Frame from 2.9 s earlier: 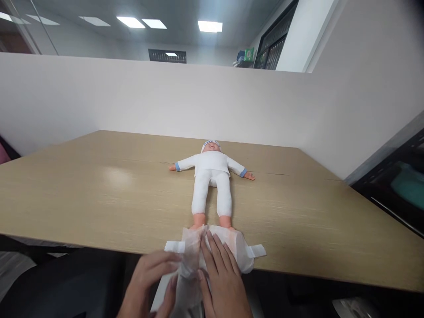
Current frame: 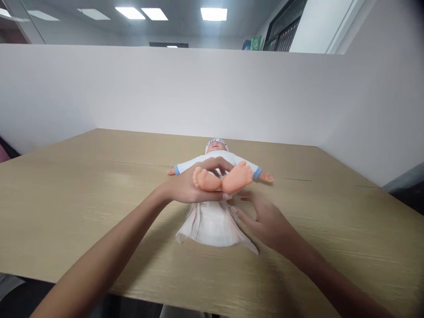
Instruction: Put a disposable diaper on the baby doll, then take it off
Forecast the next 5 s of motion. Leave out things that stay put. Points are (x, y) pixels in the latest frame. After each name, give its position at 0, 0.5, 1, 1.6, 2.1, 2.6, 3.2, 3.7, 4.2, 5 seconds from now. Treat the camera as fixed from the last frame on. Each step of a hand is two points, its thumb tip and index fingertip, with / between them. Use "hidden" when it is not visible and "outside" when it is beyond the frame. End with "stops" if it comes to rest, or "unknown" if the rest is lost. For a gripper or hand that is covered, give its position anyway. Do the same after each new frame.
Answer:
baby doll in white outfit: (217, 168) (219, 178) stops
white disposable diaper: (213, 221) (213, 221) (213, 221) (215, 222) (216, 201) (217, 178) (215, 184) (215, 185) (214, 193) (215, 194)
left hand: (229, 200)/(235, 178) (200, 227)/(210, 210) (175, 229)/(202, 224) (196, 248)/(202, 225) (205, 188)/(204, 192) (213, 154)/(207, 164) (210, 160)/(207, 171) (210, 159)/(206, 161) (245, 185)/(238, 177) (239, 187)/(238, 168)
right hand: (233, 207)/(231, 193) (251, 220)/(233, 208) (252, 224)/(242, 225) (237, 249)/(237, 232) (240, 201)/(237, 204) (231, 163)/(227, 167) (231, 167)/(230, 173) (247, 188)/(248, 188) (243, 191)/(250, 196) (230, 170)/(239, 178)

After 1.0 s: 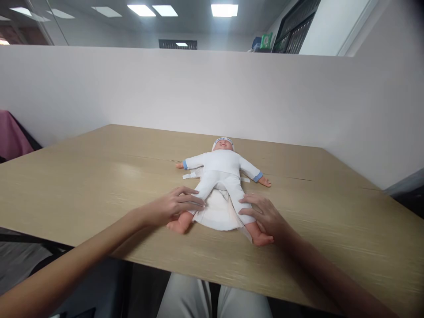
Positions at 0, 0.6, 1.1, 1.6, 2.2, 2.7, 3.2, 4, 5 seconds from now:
white disposable diaper: (218, 208) (218, 210) (219, 191) (221, 173) (219, 179) (219, 179) (218, 187) (218, 187) (220, 180)
left hand: (182, 214)/(207, 210) (201, 230)/(207, 212) (210, 179)/(209, 183) (219, 151)/(213, 160) (215, 155)/(212, 166) (215, 155)/(211, 156) (246, 180)/(241, 173) (241, 181)/(241, 164) (202, 175)/(211, 168)
right hand: (251, 214)/(242, 215) (236, 233)/(237, 219) (241, 192)/(238, 196) (234, 159)/(231, 163) (235, 163)/(233, 169) (248, 183)/(250, 184) (245, 187)/(251, 191) (233, 165)/(241, 173) (243, 183)/(235, 170)

